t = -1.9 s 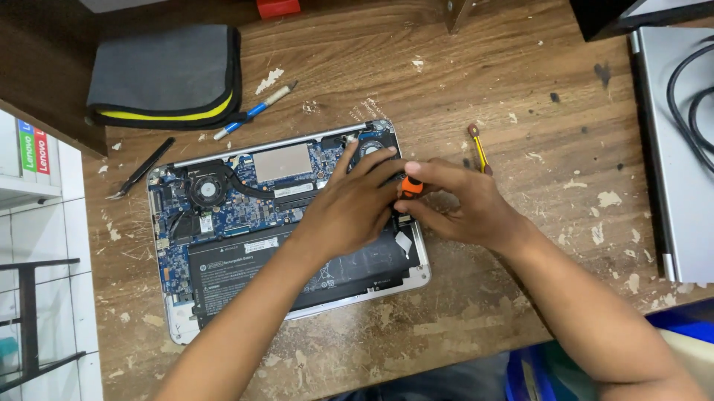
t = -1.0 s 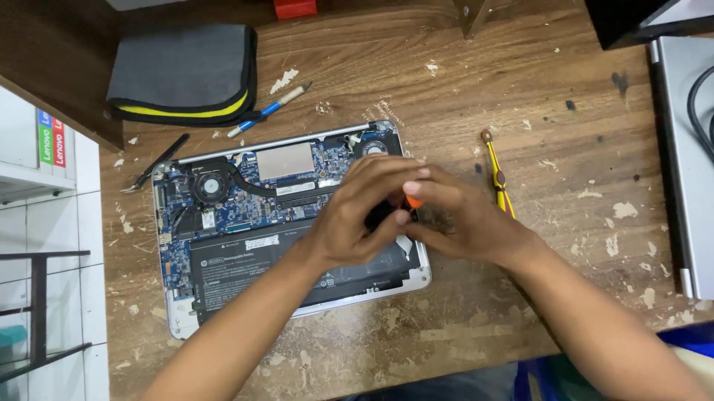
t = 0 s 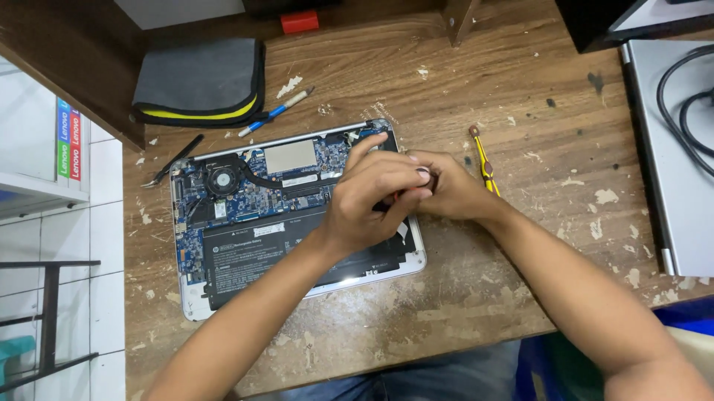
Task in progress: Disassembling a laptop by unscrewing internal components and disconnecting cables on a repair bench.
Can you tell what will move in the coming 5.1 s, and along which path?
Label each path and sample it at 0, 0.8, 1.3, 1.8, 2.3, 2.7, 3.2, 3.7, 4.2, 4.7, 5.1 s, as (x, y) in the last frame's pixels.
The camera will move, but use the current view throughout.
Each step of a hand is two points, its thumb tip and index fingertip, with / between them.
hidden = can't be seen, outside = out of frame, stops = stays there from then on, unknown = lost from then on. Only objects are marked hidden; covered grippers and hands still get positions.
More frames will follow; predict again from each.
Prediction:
orange-handled screwdriver: (419, 184) (401, 186) (395, 178) (399, 174) (398, 179) (399, 180) (399, 179) (405, 186) (393, 183) (398, 179) (401, 182)
left hand: (428, 191)/(429, 177) (416, 188)/(407, 173) (414, 183)/(400, 159) (416, 182)/(405, 151) (415, 185)/(404, 153) (420, 190)/(408, 159) (407, 185)/(409, 161) (414, 189)/(409, 171) (422, 196)/(399, 164) (402, 182)/(405, 163) (396, 180)/(408, 163)
right hand: (399, 203)/(398, 182) (395, 202)/(398, 183) (399, 182)/(399, 178) (394, 186)/(389, 186) (402, 187)/(387, 187) (402, 193)/(388, 188) (399, 208)/(379, 188) (397, 207)/(396, 190) (397, 202)/(390, 195) (407, 199)/(390, 193) (401, 204)/(389, 198)

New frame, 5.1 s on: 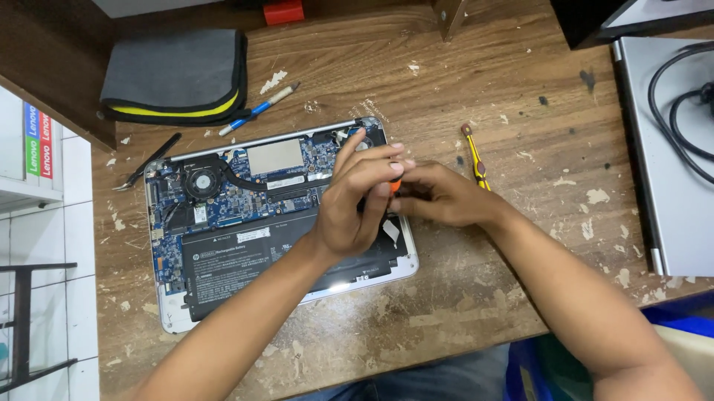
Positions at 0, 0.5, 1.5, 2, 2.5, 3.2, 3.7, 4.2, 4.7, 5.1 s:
left hand: (390, 185)/(402, 167) (414, 195)/(404, 174) (395, 194)/(407, 167) (407, 197)/(409, 175) (410, 197)/(405, 175) (412, 200)/(410, 176) (417, 209)/(408, 174) (398, 205)/(409, 179) (397, 193)/(408, 171) (402, 194)/(409, 173)
right hand: (393, 208)/(381, 202) (385, 214)/(374, 190) (397, 200)/(379, 188) (390, 216)/(384, 192) (392, 205)/(396, 193) (390, 214)/(396, 189) (397, 205)/(399, 191) (408, 205)/(392, 199) (395, 215)/(388, 199) (393, 216)/(384, 201)

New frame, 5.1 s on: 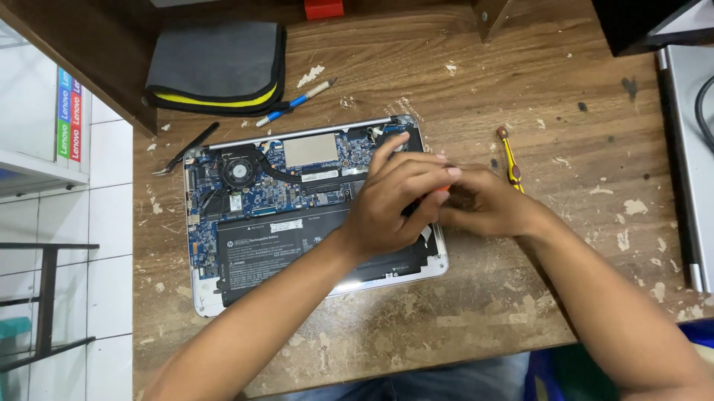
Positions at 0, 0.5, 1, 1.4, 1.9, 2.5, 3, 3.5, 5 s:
left hand: (448, 194)/(458, 173) (448, 200)/(452, 179) (461, 217)/(451, 183) (455, 213)/(448, 183) (446, 197)/(453, 176) (452, 199)/(449, 176) (451, 200)/(445, 161) (442, 203)/(452, 163) (440, 196)/(457, 168)
right hand: (428, 216)/(420, 201) (429, 213)/(431, 198) (427, 211)/(427, 199) (432, 207)/(429, 199) (433, 202)/(425, 199) (433, 201)/(433, 191) (431, 201)/(421, 186) (432, 202)/(417, 189) (424, 209)/(415, 182)

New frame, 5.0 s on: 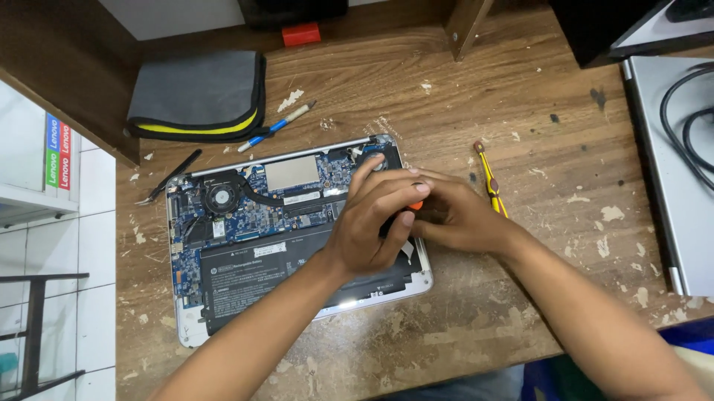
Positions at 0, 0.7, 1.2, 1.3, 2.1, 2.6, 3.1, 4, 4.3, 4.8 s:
left hand: (412, 215)/(426, 187) (408, 210)/(421, 178) (406, 213)/(421, 179) (405, 213)/(422, 179) (404, 213)/(423, 179) (404, 207)/(423, 182) (424, 213)/(419, 185) (426, 215)/(423, 192) (420, 215)/(430, 192) (427, 216)/(421, 196)
right hand: (402, 226)/(392, 200) (405, 218)/(397, 204) (405, 219)/(395, 197) (409, 218)/(397, 201) (407, 218)/(404, 199) (405, 220)/(404, 198) (405, 218)/(413, 206) (405, 219)/(413, 208) (409, 232)/(403, 217) (406, 229)/(402, 213)

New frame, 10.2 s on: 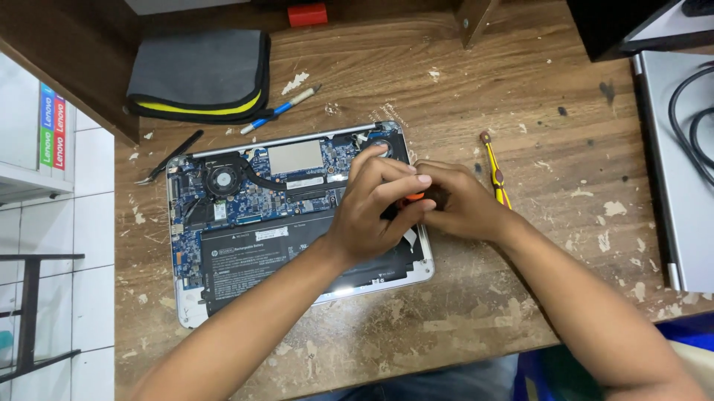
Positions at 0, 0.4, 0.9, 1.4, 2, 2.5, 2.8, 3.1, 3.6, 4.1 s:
orange-handled screwdriver: (414, 197) (414, 200) (416, 179) (417, 181) (417, 176) (415, 180) (417, 179) (417, 180) (420, 174) (418, 174)
black case with red latch: (306, 6) (306, 6) (306, 6) (306, 6) (306, 6) (306, 6) outside outside outside hidden
left hand: (431, 203)/(427, 178) (433, 206)/(427, 181) (423, 200)/(426, 160) (306, 36)/outside (290, 24)/outside (295, 28)/outside (316, 12)/outside (329, 3)/outside (327, 12)/outside unknown
right hand: (411, 210)/(413, 197) (412, 208)/(411, 199) (418, 201)/(415, 168) (412, 211)/(417, 157) (413, 206)/(420, 149) (413, 209)/(415, 153) (413, 209)/(418, 152) (412, 209)/(416, 154) (413, 207)/(426, 147) (412, 207)/(421, 147)

